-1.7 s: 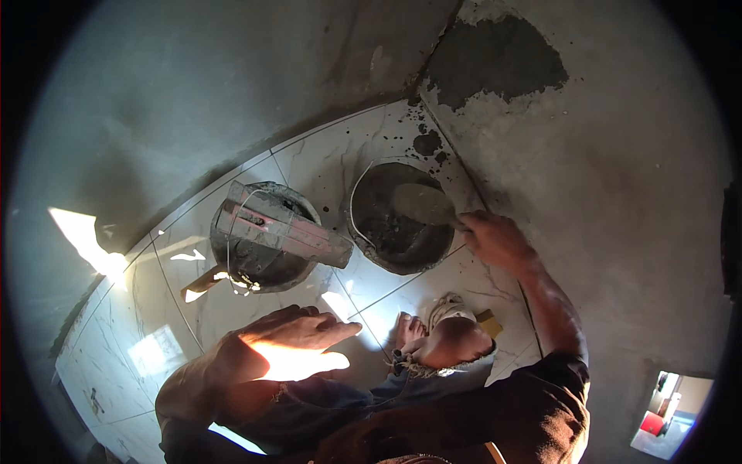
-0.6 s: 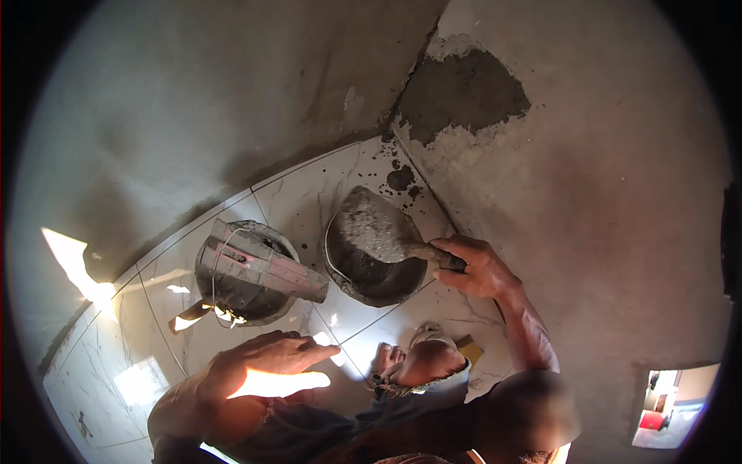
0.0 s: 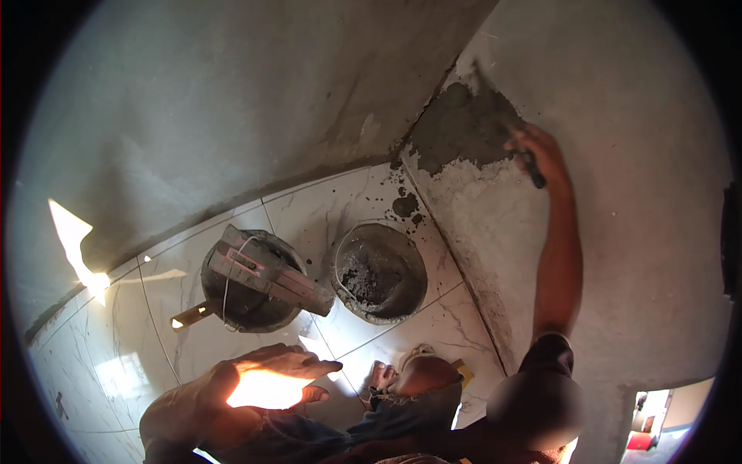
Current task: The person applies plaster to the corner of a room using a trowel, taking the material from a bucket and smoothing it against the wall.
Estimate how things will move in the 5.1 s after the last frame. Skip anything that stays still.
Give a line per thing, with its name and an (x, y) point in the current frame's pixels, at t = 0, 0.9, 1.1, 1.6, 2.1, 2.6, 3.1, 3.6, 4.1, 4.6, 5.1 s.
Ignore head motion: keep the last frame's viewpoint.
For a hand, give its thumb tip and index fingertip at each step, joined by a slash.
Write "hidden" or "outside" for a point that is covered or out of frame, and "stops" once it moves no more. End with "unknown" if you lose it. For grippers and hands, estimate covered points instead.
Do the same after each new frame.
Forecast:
plastering trowel: (501, 113) (450, 104) (474, 98) (517, 88) (469, 90) (504, 104) (404, 253) (388, 279) (374, 292) (398, 262) (365, 199)
right hand: (509, 134)/(503, 127) (446, 143)/(461, 126) (468, 139)/(483, 123) (499, 133)/(513, 118) (460, 130)/(474, 115) (492, 156)/(507, 138) (455, 279)/(445, 259) (424, 293)/(422, 284) (437, 309)/(425, 304) (435, 298)/(436, 276) (435, 233)/(423, 210)

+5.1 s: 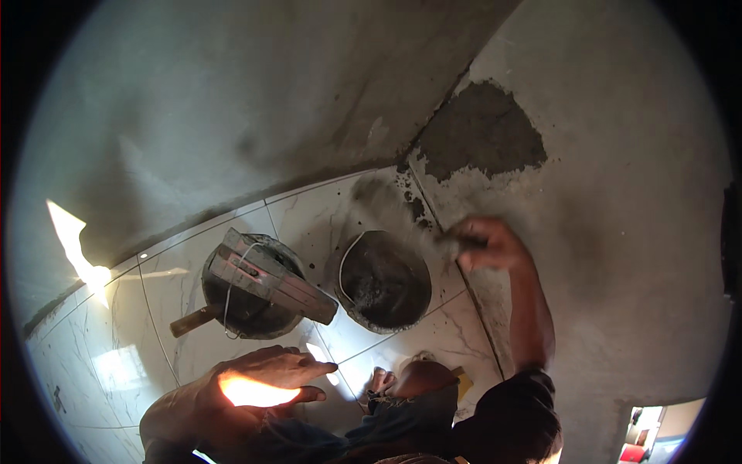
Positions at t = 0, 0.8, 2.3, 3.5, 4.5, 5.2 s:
plastering trowel: (400, 215) (472, 149) (406, 272) (453, 196) (467, 133) (499, 102)
left hand: (325, 399)/(333, 372) (305, 404)/(341, 387) (333, 404)/(345, 374) (333, 393)/(341, 364) (336, 412)/(349, 381) (323, 417)/(340, 391)
right hand: (466, 253)/(455, 229) (478, 181)/(487, 165) (437, 294)/(434, 284) (479, 235)/(470, 212) (478, 172)/(480, 148) (497, 138)/(507, 117)

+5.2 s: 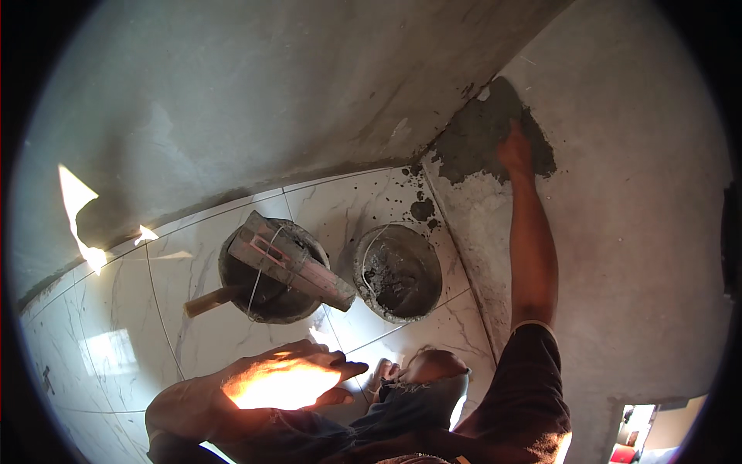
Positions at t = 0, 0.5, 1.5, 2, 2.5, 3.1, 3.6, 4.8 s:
plastering trowel: (504, 107) (451, 149) (501, 101) (494, 124) (482, 127) (457, 148) (481, 113) (503, 113)
left hand: (342, 402)/(356, 376) (343, 387)/(356, 363) unknown
right hand: (500, 140)/(510, 121) (444, 180)/(457, 159) (497, 123)/(507, 117) (484, 159)/(501, 145) (473, 163)/(488, 151) (471, 164)/(474, 162) (495, 142)/(498, 137) (517, 139)/(521, 130)

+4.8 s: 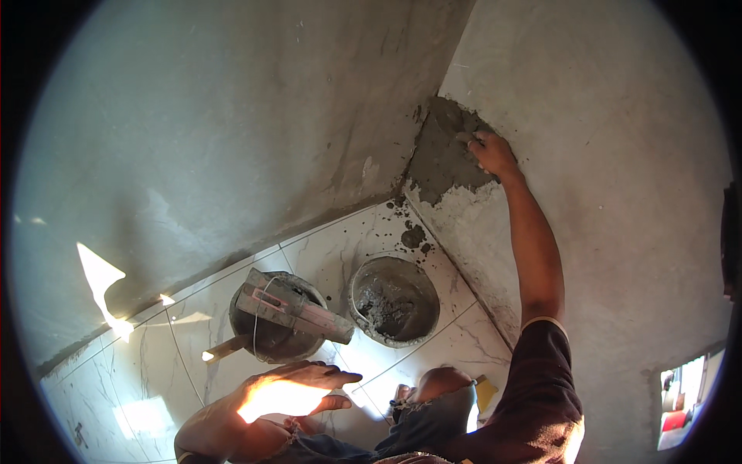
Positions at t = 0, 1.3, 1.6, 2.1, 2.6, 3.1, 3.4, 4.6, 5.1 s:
plastering trowel: (454, 124) (521, 188) (414, 297) (393, 312) (404, 311) (411, 308) (412, 310) (417, 290) (407, 302)
left hand: (351, 407)/(357, 376) (356, 400)/(359, 377) (351, 407)/(361, 381) (348, 406)/(361, 378) (353, 403)/(362, 376) (353, 403)/(359, 377) (354, 404)/(367, 376) (370, 372)/(354, 366) (372, 360)/(380, 348)
right hand: (473, 145)/(478, 135) (526, 208)/(525, 195) (458, 310)/(451, 296) (427, 314)/(419, 310) (445, 336)/(438, 320) (450, 339)/(443, 321) (451, 336)/(445, 318) (456, 316)/(453, 297) (438, 327)/(433, 310)

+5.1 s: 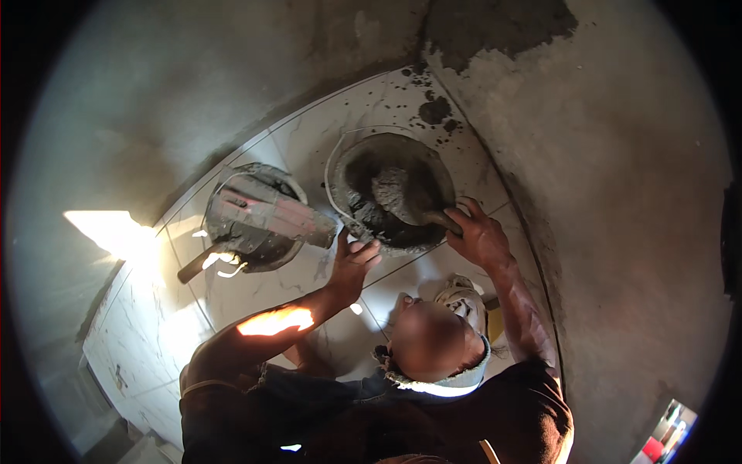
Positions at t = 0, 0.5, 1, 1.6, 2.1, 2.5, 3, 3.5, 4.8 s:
plastering trowel: (410, 200) (409, 208) (423, 206) (429, 203) (417, 211) (431, 216) (424, 221) (437, 225) (437, 225)
black bucket with wooden float and tools: (256, 217) (256, 217) (249, 221) (211, 255) (182, 287) stops
left hand: (369, 264)/(380, 250) (296, 318)/(301, 311) (212, 244)/(221, 238) (189, 279)/(197, 269) (284, 333)/(280, 331) (299, 335)/(293, 326) (298, 367)/(296, 364) outside outside
right hand: (453, 235)/(450, 212) (455, 239)/(452, 217) (464, 237)/(461, 215) (470, 235)/(469, 214) (464, 240)/(459, 218) (472, 240)/(467, 217) (461, 244)/(458, 218) (538, 440)/(543, 412) outside

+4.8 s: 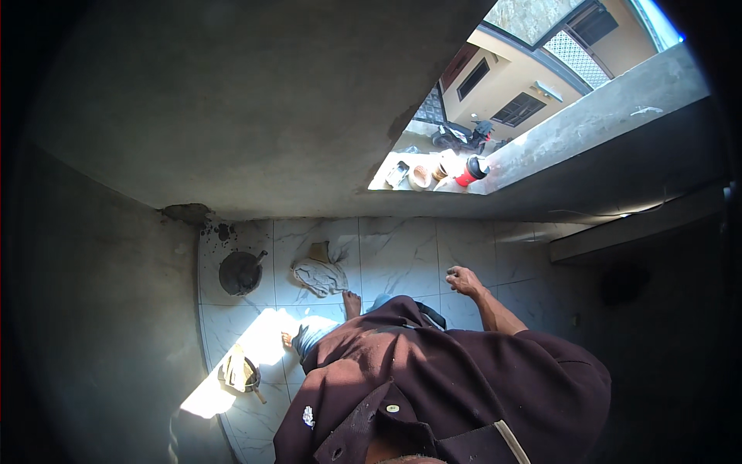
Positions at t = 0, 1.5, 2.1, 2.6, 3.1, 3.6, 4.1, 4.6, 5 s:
small purple and white packet: hidden (318, 263) (403, 210) (440, 158) (446, 166) (446, 166) (446, 166) (446, 166) hidden
red lighter: hidden hidden (438, 164) (485, 199) (478, 192) (423, 201) (329, 297) hidden hidden
left hand: (315, 366)/(318, 364) (319, 257)/(318, 247) (402, 202)/(394, 196) (444, 162)/(432, 156) (454, 169)/(446, 173) (407, 191)/(414, 201) (334, 295)/(333, 283) (328, 338)/(328, 332) (328, 327)/(328, 330)
right hand: (448, 278)/(449, 271) (434, 235)/(436, 229) (441, 164)/(443, 161) (484, 203)/(490, 198) (481, 199)/(485, 191) (433, 205)/(425, 186) (397, 225)/(393, 209) (402, 249)/(397, 238) (339, 210)/(333, 205)

